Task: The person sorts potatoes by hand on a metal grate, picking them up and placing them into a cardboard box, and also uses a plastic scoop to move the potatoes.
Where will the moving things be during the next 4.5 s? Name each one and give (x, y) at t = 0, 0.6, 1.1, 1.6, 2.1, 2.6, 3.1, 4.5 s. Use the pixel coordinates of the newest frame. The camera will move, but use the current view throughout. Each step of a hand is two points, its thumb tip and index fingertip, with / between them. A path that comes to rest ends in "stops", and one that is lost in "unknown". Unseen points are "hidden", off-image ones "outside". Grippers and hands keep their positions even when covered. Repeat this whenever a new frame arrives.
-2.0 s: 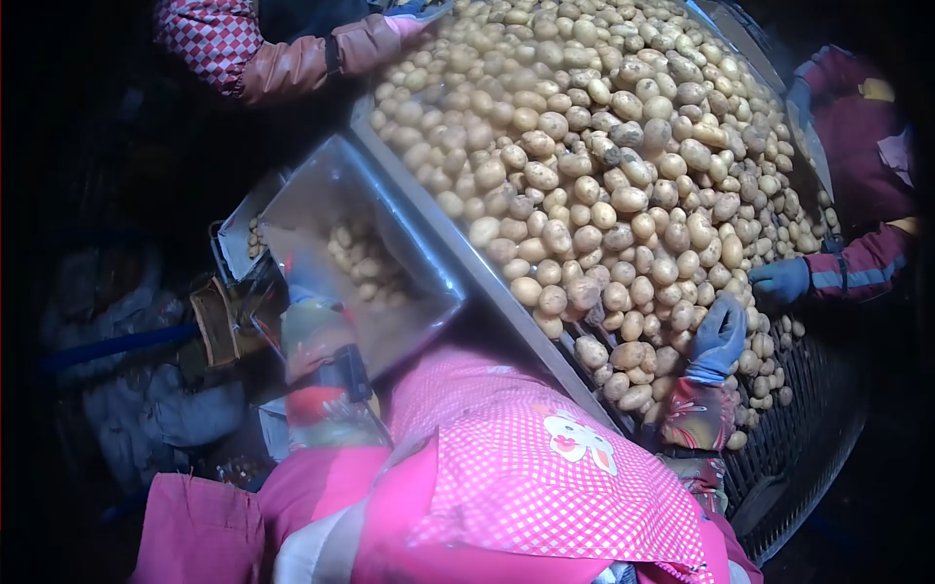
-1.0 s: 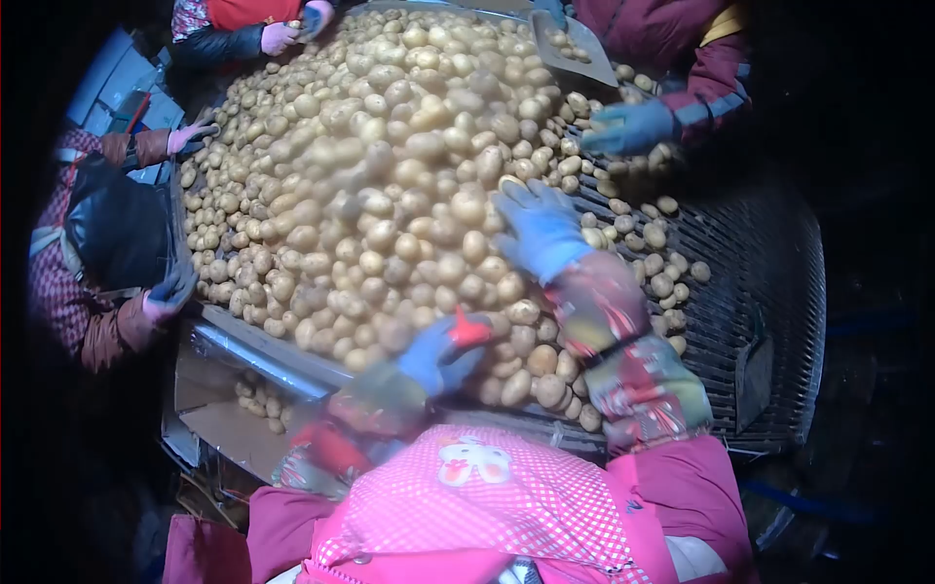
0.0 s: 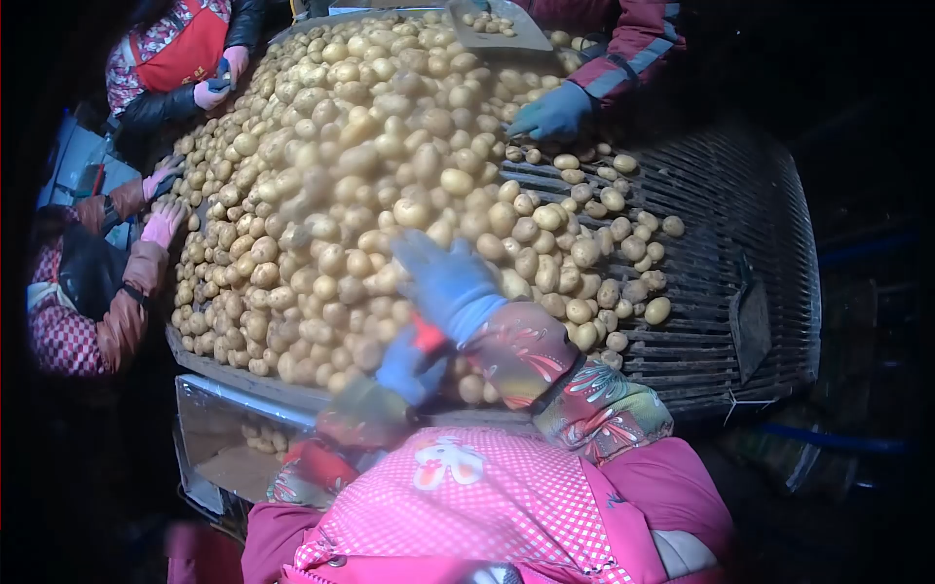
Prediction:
small yellow potato: hidden hidden (420, 368) (329, 411) hidden hidden hidden hidden
oval yellow potato: hidden hidden hidden (314, 360) (251, 485) (233, 463) (242, 454) hidden
left hand: (438, 360)/(440, 340) (437, 358)/(444, 326) (406, 345)/(425, 343) (308, 369)/(331, 353) (235, 502)/(236, 482) (219, 469)/(219, 444) (216, 444)/(235, 435) (252, 303)/(244, 287)
right hand: (408, 284)/(401, 243) (538, 289)/(550, 255) (503, 294)/(499, 265) (419, 305)/(408, 284) (434, 271)/(433, 261) (420, 272)/(424, 260) (420, 273)/(424, 261) (416, 280)/(418, 268)

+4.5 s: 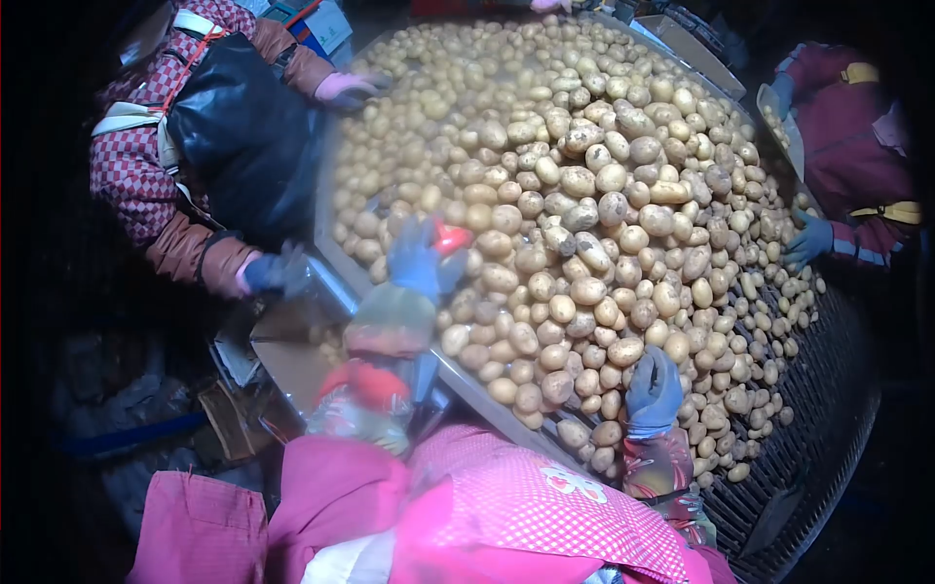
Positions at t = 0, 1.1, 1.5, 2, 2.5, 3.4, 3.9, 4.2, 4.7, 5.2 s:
round yellow potato: hidden (432, 251) (365, 294) (277, 414) hidden hidden hidden hidden hidden hidden
left hand: (464, 260)/(465, 239) (444, 274)/(407, 225) (364, 305)/(351, 282) (256, 409)/(264, 402) (264, 397)/(277, 369) (579, 220)/(558, 181) (584, 198)/(546, 160) (592, 199)/(541, 172) (544, 162)/(528, 158) (528, 188)/(520, 167)

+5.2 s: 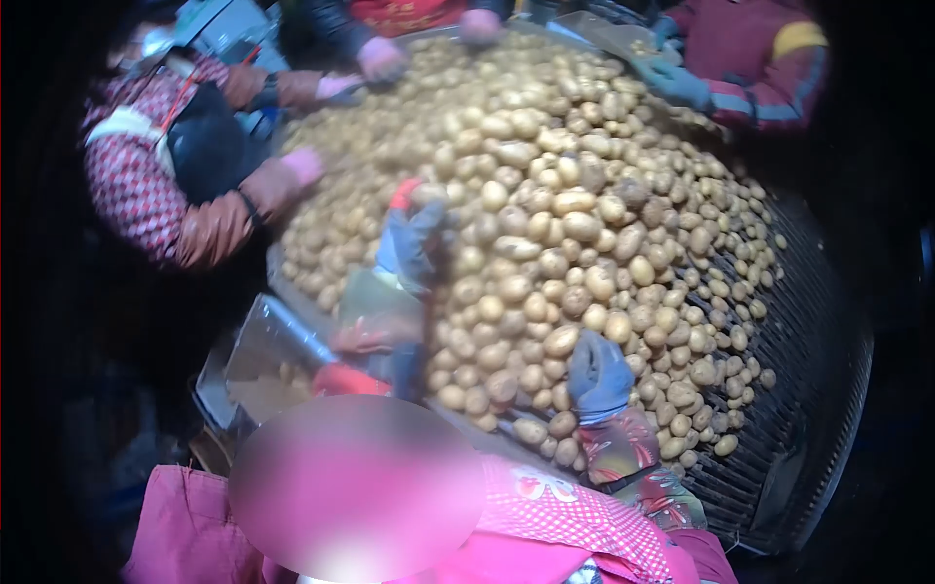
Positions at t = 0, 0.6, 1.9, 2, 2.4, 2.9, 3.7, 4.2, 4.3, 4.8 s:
tan potato: (428, 196) (206, 469) hidden hidden hidden hidden hidden hidden hidden hidden
pair of yellow potatoes: hidden hidden (476, 233) (490, 235) (542, 243) hidden hidden hidden hidden hidden
left hand: (431, 198)/(427, 181) (194, 474)/(203, 467) (481, 187)/(491, 196) (586, 239)/(574, 209) (555, 223)/(553, 211) (275, 360)/(273, 356) (515, 248)/(513, 235) (524, 250)/(525, 249) (497, 228)/(494, 225) (421, 150)/(415, 130)
right hand: (579, 348)/(583, 337) (589, 333)/(600, 320) (583, 342)/(582, 344) (582, 344)/(581, 344) (582, 341)/(584, 333) (582, 342)/(588, 330) (582, 346)/(580, 349) (584, 344)/(586, 334) stops

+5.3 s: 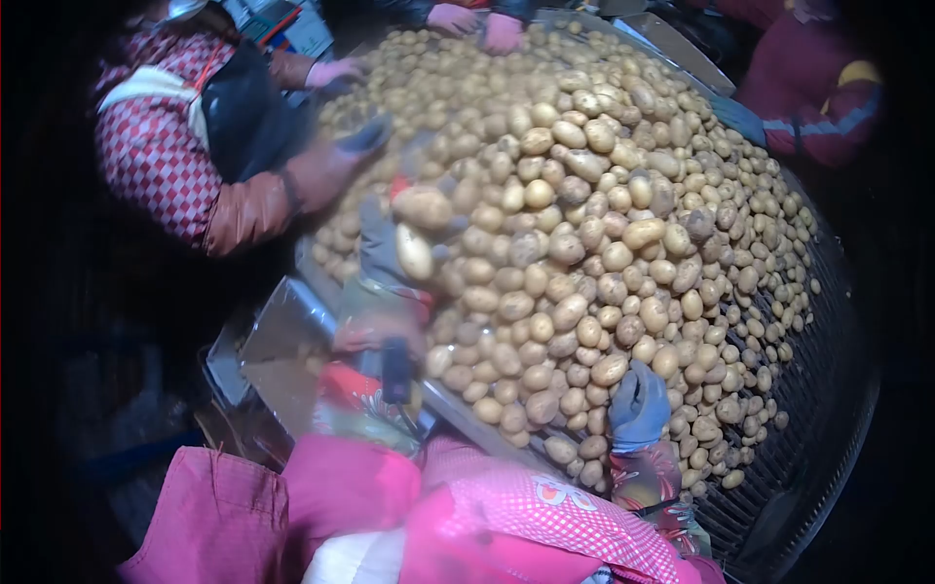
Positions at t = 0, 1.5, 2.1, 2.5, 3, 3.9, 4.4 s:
teal plastic scoop: (770, 526) (770, 526) (770, 526) (770, 526) (770, 526) (787, 478) (805, 477)
left hand: (394, 203)/(417, 174) (485, 200)/(469, 172) (555, 187)/(537, 160) (288, 315)/(326, 291) (311, 392)/(322, 373) (683, 523)/(692, 516) (685, 520)/(695, 511)
right hand: (626, 375)/(629, 368) (629, 376)/(633, 366) (626, 382)/(625, 379) (628, 372)/(634, 360) (623, 392)/(635, 371) (786, 463)/(804, 454) (851, 490)/(849, 486)

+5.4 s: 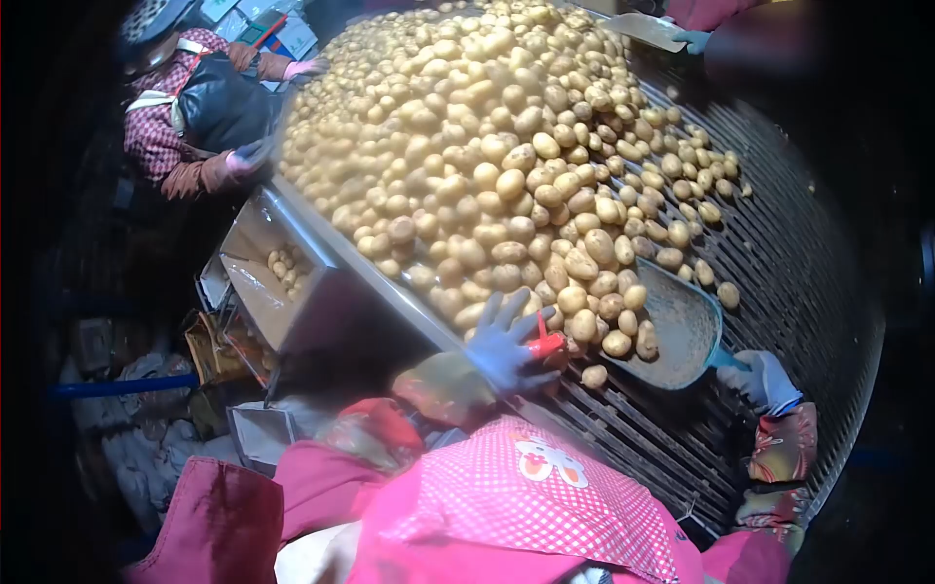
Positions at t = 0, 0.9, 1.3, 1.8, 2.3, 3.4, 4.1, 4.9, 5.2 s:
teal plastic scoop: (666, 328) (521, 156) (440, 63) (684, 423) (574, 352) (397, 130) (550, 110) stops
scoopful of potatoes: (602, 318) (485, 150) (394, 106) hidden hidden hidden hidden hidden hidden
scoopful of potatoes: hidden hidden hidden (521, 338) (511, 325) (416, 166) hidden hidden hidden
left hand: (552, 378)/(561, 339) (453, 232)/(436, 182) (362, 161)/(347, 143) (360, 153)/(337, 139) (369, 216)/(347, 191) (379, 176)/(371, 152) (371, 118)/(368, 100) (391, 244)/(406, 232) (412, 260)/(410, 237)
right hand: (722, 374)/(724, 379) (510, 229)/(524, 237) (449, 124)/(474, 118) (714, 495)/(717, 510) (609, 402)/(614, 413) (417, 182)/(433, 169) (536, 164)/(535, 167) (418, 262)/(416, 269) (420, 294)/(434, 287)

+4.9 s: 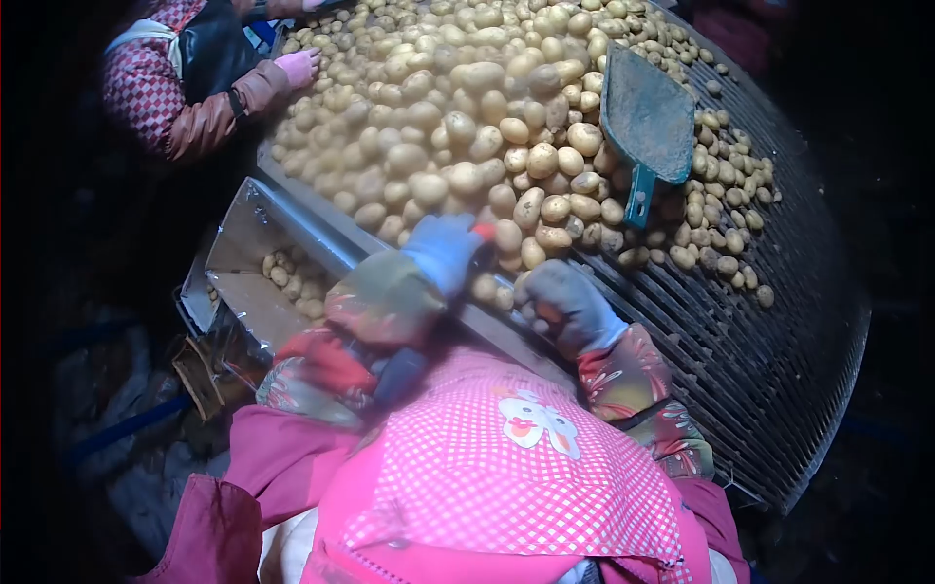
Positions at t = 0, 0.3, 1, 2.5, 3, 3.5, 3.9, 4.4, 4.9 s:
handful of small potatoes: (544, 311) (556, 315) (586, 323) (614, 359) (625, 377) (644, 346) (643, 340) (552, 334) (333, 397)
left hand: (465, 255)/(482, 238) (500, 276)/(489, 245) (603, 322)/(602, 310) (605, 328)/(606, 309) (624, 361)/(635, 324) (654, 313)/(647, 281) (532, 271)/(567, 271) (421, 263)/(455, 256) (296, 375)/(323, 360)
right hand: (534, 288)/(521, 292) (504, 313)/(515, 302) (588, 319)/(561, 318) (650, 317)/(599, 349) (644, 322)/(596, 349) (672, 291)/(641, 325) (666, 301)/(627, 300) (580, 298)/(544, 298) (471, 321)/(454, 311)

